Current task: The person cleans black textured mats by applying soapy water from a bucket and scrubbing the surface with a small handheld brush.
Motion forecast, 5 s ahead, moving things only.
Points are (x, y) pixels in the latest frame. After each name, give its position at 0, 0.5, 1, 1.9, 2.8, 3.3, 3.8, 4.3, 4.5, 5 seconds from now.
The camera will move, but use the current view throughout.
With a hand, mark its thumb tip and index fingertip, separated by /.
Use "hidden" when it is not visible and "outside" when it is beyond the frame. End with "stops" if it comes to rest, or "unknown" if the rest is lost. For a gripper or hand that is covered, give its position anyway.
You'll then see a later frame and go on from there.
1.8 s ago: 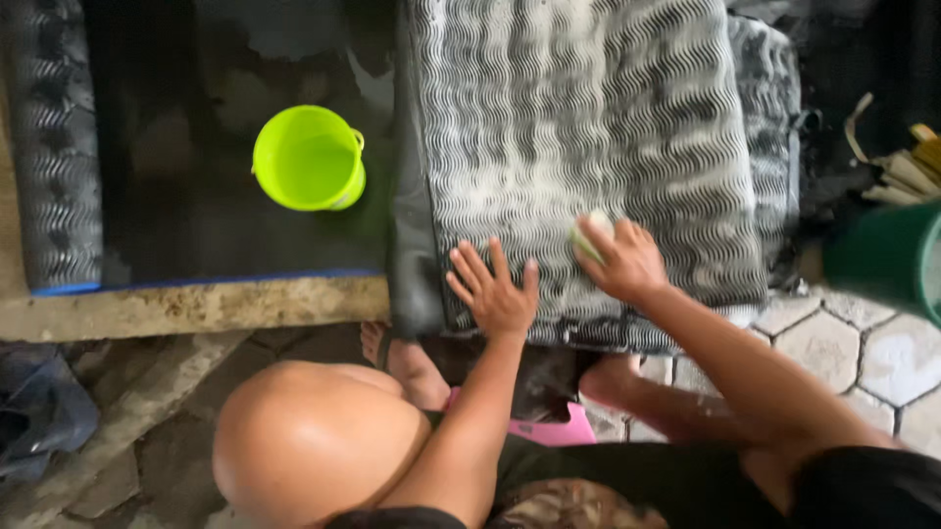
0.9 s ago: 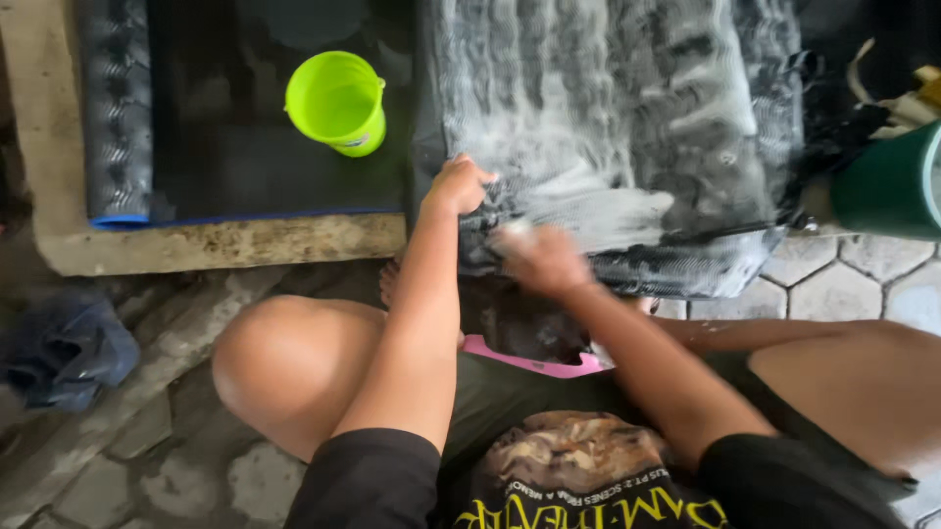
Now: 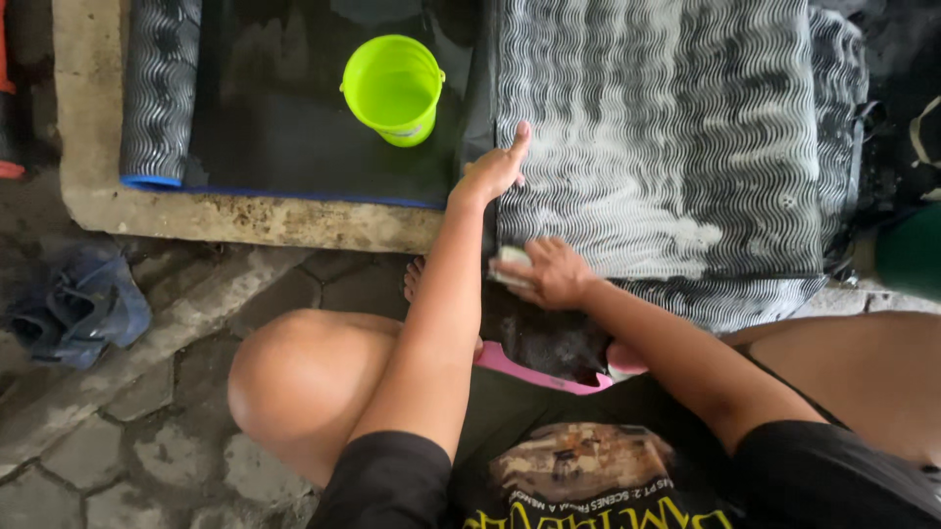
green and white scrub brush: (512, 266) (516, 263) (519, 268) (517, 224) (567, 234) (562, 227) (601, 244) (680, 239) (690, 217) (670, 24)
left hand: (529, 128)/(528, 167) (497, 124)/(509, 152) (527, 145)/(522, 159) (537, 141)/(525, 150) (544, 215)/(527, 181) (531, 225)/(529, 172) (551, 251)/(546, 176) (638, 205)/(581, 168) (650, 220)/(598, 167) (650, 198)/(604, 152)
right hand: (512, 295)/(501, 271) (515, 293)/(501, 263) (519, 300)/(503, 274) (511, 254)/(506, 214) (558, 247)/(549, 217) (551, 247)/(546, 208) (596, 268)/(586, 229) (675, 275)/(666, 237) (688, 250)/(676, 217) (660, 45)/(666, 13)

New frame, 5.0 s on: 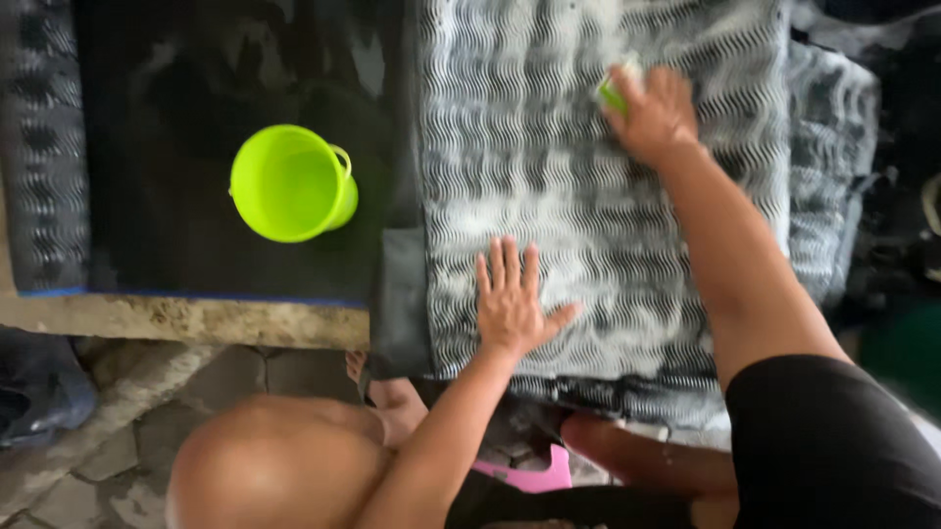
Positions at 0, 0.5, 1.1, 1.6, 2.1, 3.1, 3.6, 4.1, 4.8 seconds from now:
green and white scrub brush: (619, 87) (574, 227) (517, 200) (456, 195) (415, 133) outside (498, 80) (529, 163) (573, 290)
left hand: (580, 316)/(534, 251) (580, 307)/(533, 247) (576, 305)/(532, 248) (574, 304)/(533, 251) (571, 299)/(527, 243) (567, 301)/(523, 244) (573, 303)/(532, 248) (575, 300)/(532, 249) (493, 292)/(455, 269)
right hand: (607, 113)/(616, 71) (569, 261)/(550, 235) (509, 228)/(495, 207) (458, 217)/(445, 200) (419, 136)/(418, 115) (447, 18)/outside (483, 111)/(472, 79) (534, 163)/(531, 148) (562, 318)/(568, 278)

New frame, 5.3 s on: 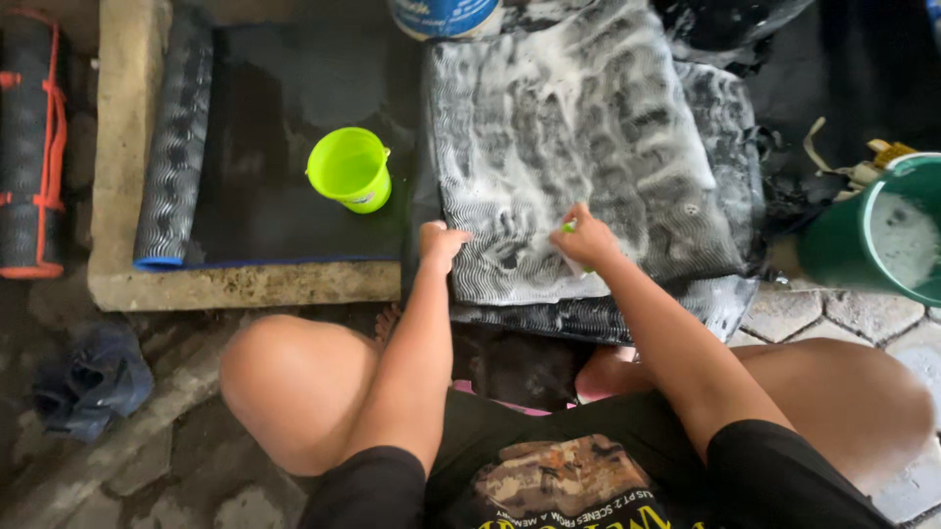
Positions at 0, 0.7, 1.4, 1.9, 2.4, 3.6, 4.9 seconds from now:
green and white scrub brush: (572, 240) (652, 215) (654, 178) (557, 203) (543, 192) (682, 140) (664, 199)
small lime green bucket: (350, 169) (350, 169) (350, 169) (371, 157) (501, 107) (813, 160) (813, 160)
black mat with wavy texture: (576, 162) (562, 174) (553, 162) (552, 168) (585, 182) (569, 164) (564, 144)
left hand: (474, 242)/(456, 233) (557, 217)/(546, 228) (457, 218)/(441, 207) (380, 182)/(375, 178) (495, 151)/(493, 144) (557, 163)/(531, 150) (496, 257)/(503, 217)
right hand: (547, 243)/(564, 233) (613, 208)/(620, 191) (632, 151)/(640, 140) (523, 203)/(527, 191) (541, 149)/(535, 174) (667, 118)/(683, 142) (641, 164)/(645, 169)

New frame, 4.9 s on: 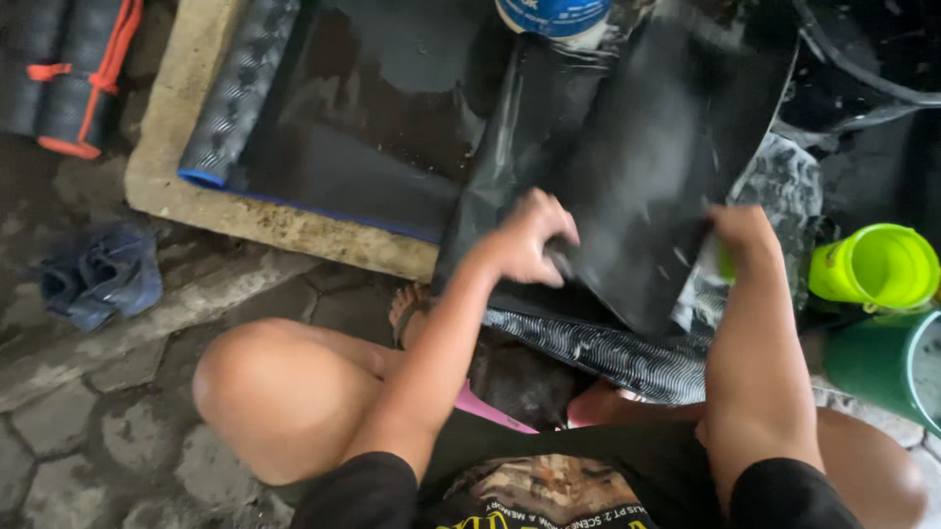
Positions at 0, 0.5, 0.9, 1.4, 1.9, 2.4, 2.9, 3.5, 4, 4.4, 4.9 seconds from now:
green and white scrub brush: (725, 262) (729, 295) (743, 298) (780, 287) (763, 305) (749, 303) (722, 275) (715, 248) (709, 224) stops
small lime green bucket: (876, 267) (876, 267) (876, 267) (876, 267) (876, 267) (876, 267) (876, 267) (876, 267) (881, 256) outside (882, 57)
black mat with wavy texture: (632, 176) (633, 202) (627, 203) (629, 201) (550, 203) (542, 189) (488, 190) (473, 175) (488, 170) stops
left hand: (556, 276)/(575, 239) (520, 235)/(469, 213) (514, 334)/(533, 249) (432, 231)/(441, 205) (288, 262)/(265, 262) (385, 189)/(349, 154) (407, 155)/(385, 113) (614, 249)/(590, 204) (612, 221)/(600, 181) (626, 225)/(616, 166) (628, 227)/(620, 168)
right hand: (713, 221)/(713, 226) (724, 266)/(748, 272) (730, 257)/(747, 270) (766, 257)/(759, 248) (759, 277)/(782, 288) (722, 268)/(723, 263) (672, 246)/(702, 239) (655, 226)/(655, 216) (878, 265)/(842, 292) (935, 149)/outside (883, 52)/(909, 35)

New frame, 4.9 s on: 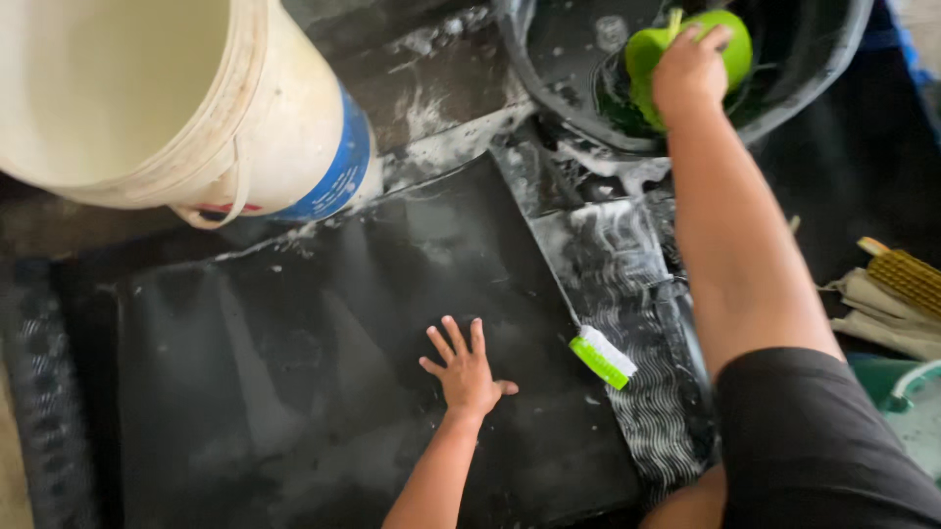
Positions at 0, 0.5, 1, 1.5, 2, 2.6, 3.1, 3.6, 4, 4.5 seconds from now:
green and white scrub brush: (601, 357) (601, 357) (601, 357) (601, 357) (601, 357) (601, 357) (597, 348) outside (940, 399) (496, 503)
small lime green bucket: (688, 62) (598, 161) (465, 468) (521, 498) (637, 472) (770, 308) (755, 326) stops
left hand: (517, 394)/(475, 328) (513, 407)/(474, 340) (442, 510)/(421, 471) outside (539, 520)/(520, 463) outside/(537, 475) outside/(542, 478) (569, 514)/(518, 461) outside/(537, 485) outside/(480, 508)
right hand: (683, 70)/(704, 31) (679, 170)/(672, 185) (469, 474)/(462, 445) (507, 522)/(520, 503) (626, 498)/(640, 476) (787, 375)/(819, 372) (574, 401)/(572, 367) (929, 392)/outside (931, 424)/outside outside/(484, 510)

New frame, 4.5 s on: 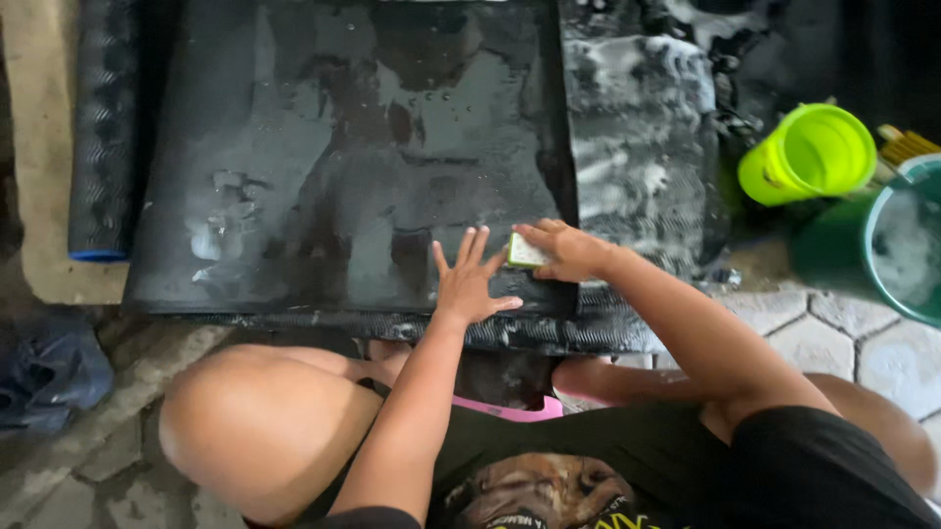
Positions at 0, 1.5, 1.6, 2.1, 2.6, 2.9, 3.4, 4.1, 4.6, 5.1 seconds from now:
green and white scrub brush: (528, 248) (482, 179) (497, 111) (465, 108) (425, 114) (477, 9) outside (537, 44) outside (491, 6)
left hand: (525, 309)/(509, 258) (502, 219)/(455, 165) (501, 218)/(458, 163) (500, 213)/(458, 162) (498, 215)/(458, 170) (500, 215)/(457, 164) (504, 215)/(461, 164) stops
right hand: (537, 273)/(526, 231) (485, 185)/(478, 175) (495, 119)/(506, 113) (456, 100)/(463, 106) (432, 117)/(413, 90) (460, 37)/(506, 1) (525, 13)/outside (529, 71)/(528, 29) (525, 8)/outside (478, 24)/outside

